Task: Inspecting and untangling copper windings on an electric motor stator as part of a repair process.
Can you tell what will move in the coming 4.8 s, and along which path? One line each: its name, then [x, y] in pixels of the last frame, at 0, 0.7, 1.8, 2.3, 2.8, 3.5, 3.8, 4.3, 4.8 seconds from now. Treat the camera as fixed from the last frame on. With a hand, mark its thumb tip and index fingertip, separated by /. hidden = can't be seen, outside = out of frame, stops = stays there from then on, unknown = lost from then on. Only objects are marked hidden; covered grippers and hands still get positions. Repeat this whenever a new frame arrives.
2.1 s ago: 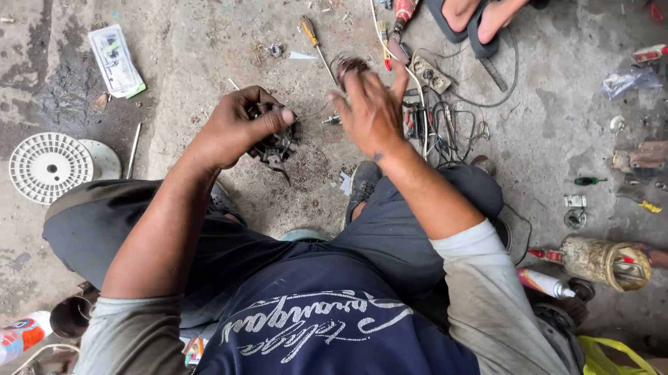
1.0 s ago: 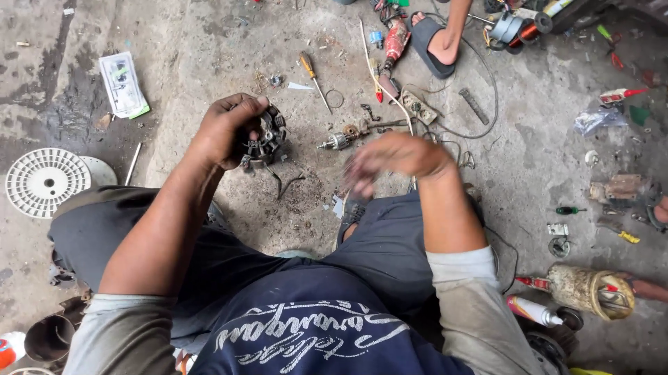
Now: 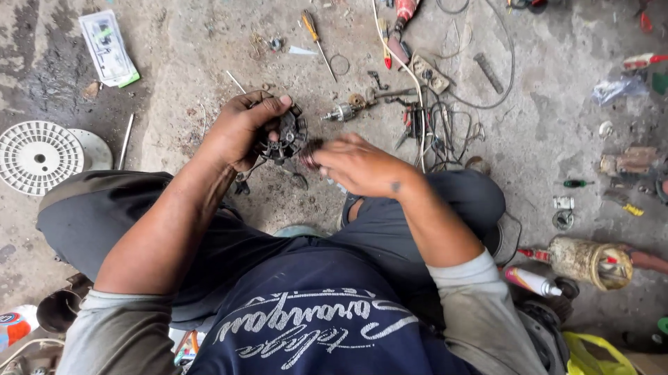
black motor stator: [281, 133] [285, 120] [281, 120] [276, 124] [297, 121] [278, 134] [275, 137] [278, 141] [278, 122]
tangled copper wire bundle: [311, 154] [317, 83] [352, 85] [339, 164] [343, 98] [370, 82] [313, 111] [309, 93] [345, 91]
left hand: [285, 99]/[274, 112] [277, 84]/[276, 100] [278, 93]/[279, 100] [275, 89]/[275, 107] [287, 82]/[298, 87] [282, 108]/[282, 117] [276, 106]/[278, 122] [290, 113]/[289, 119] [287, 98]/[294, 114]
right hand: [325, 169]/[324, 171] [312, 105]/[307, 77] [375, 95]/[360, 85] [363, 169]/[341, 170] [348, 117]/[351, 109] [402, 83]/[379, 67] [314, 135]/[302, 109] [321, 96]/[312, 81] [379, 88]/[351, 82]

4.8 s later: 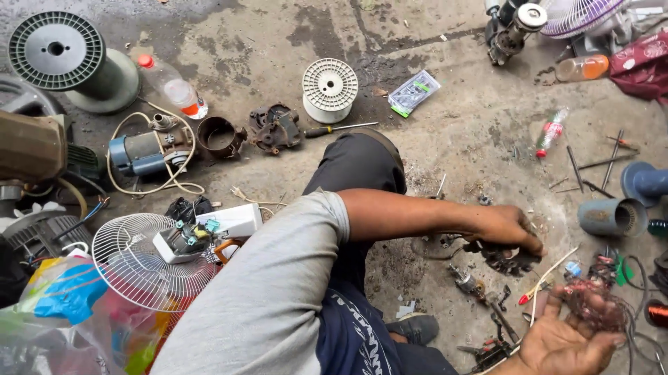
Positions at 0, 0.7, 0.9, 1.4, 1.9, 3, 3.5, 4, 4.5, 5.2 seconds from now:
black motor stator: [508, 251] [503, 259] [507, 258] [509, 247] [511, 246] [509, 255] [511, 273] [494, 278] [490, 255] [515, 237]
tangled copper wire bundle: [592, 305] [490, 279] [572, 291] [574, 297] [562, 310] [568, 289] [572, 310] [582, 315] [544, 277] [546, 285]
left hand: [541, 254]/[522, 261] [540, 254]/[525, 262] [539, 251]/[521, 257] [539, 241]/[528, 249] [540, 239]/[529, 246] [535, 238]/[518, 249] [549, 268]/[529, 267] [529, 283]/[515, 279] [528, 245]/[505, 242] [549, 225]/[531, 233]
right hand: [626, 338]/[601, 307] [494, 294]/[484, 285] [524, 290]/[553, 279] [578, 315]/[572, 302] [592, 333]/[584, 314] [578, 302]/[573, 284] [580, 329]/[585, 315] [606, 342]/[590, 316] [508, 280]/[529, 268] [539, 295]/[532, 284]

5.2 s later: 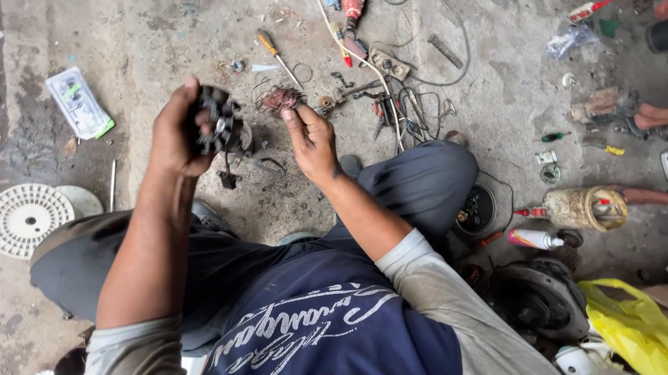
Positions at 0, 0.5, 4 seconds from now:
black motor stator: [214, 121] [210, 148] [278, 118]
tangled copper wire bundle: [280, 100] [298, 100] hidden
left hand: [198, 82]/[214, 99] [200, 117]/[215, 127] [272, 86]/[289, 92]
right hand: [288, 113]/[279, 112] [309, 104]/[295, 88] unknown

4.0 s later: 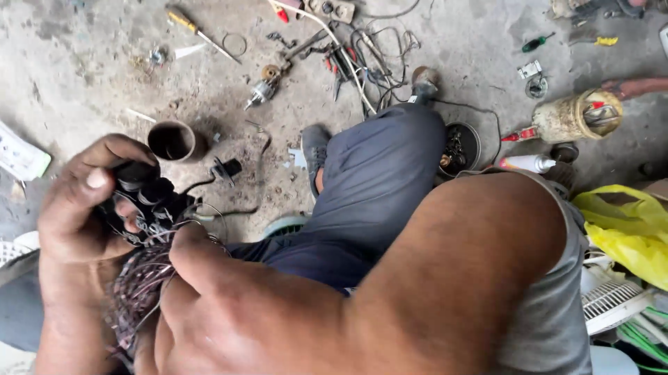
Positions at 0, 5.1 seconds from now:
black motor stator: [146, 206] [34, 229]
yellow plastic bag: [628, 231] [554, 160]
small white fan: [612, 302] [386, 60]
left hand: [112, 181]/[153, 165] outside/[1, 179]

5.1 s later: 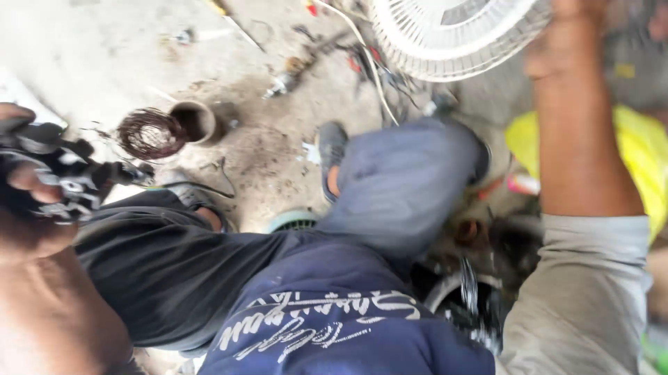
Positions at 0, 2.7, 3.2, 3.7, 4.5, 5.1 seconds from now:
black motor stator: [50, 177] hidden hidden outside [41, 33] [63, 28]
tangled copper wire bundle: [151, 133] hidden hidden hidden [113, 2] outside

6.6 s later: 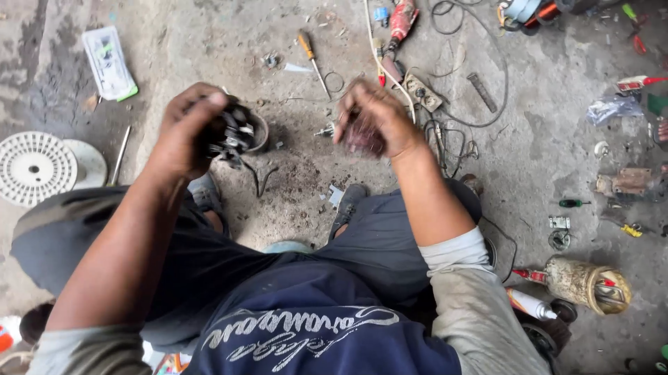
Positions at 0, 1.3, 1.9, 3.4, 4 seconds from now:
black motor stator: [230, 132] [245, 157] [230, 117] [261, 134] [254, 145]
tangled copper wire bundle: [362, 135] hidden [290, 187] stops
left hand: [222, 94]/[226, 102] [269, 145]/[247, 140] [190, 97]/[216, 95] [259, 131]/[260, 117] [256, 113]/[256, 126]
right hand: [361, 85]/[353, 104] [284, 169]/[280, 170] [310, 135]/[299, 133] [310, 146]/[312, 161] [323, 128]/[303, 92]

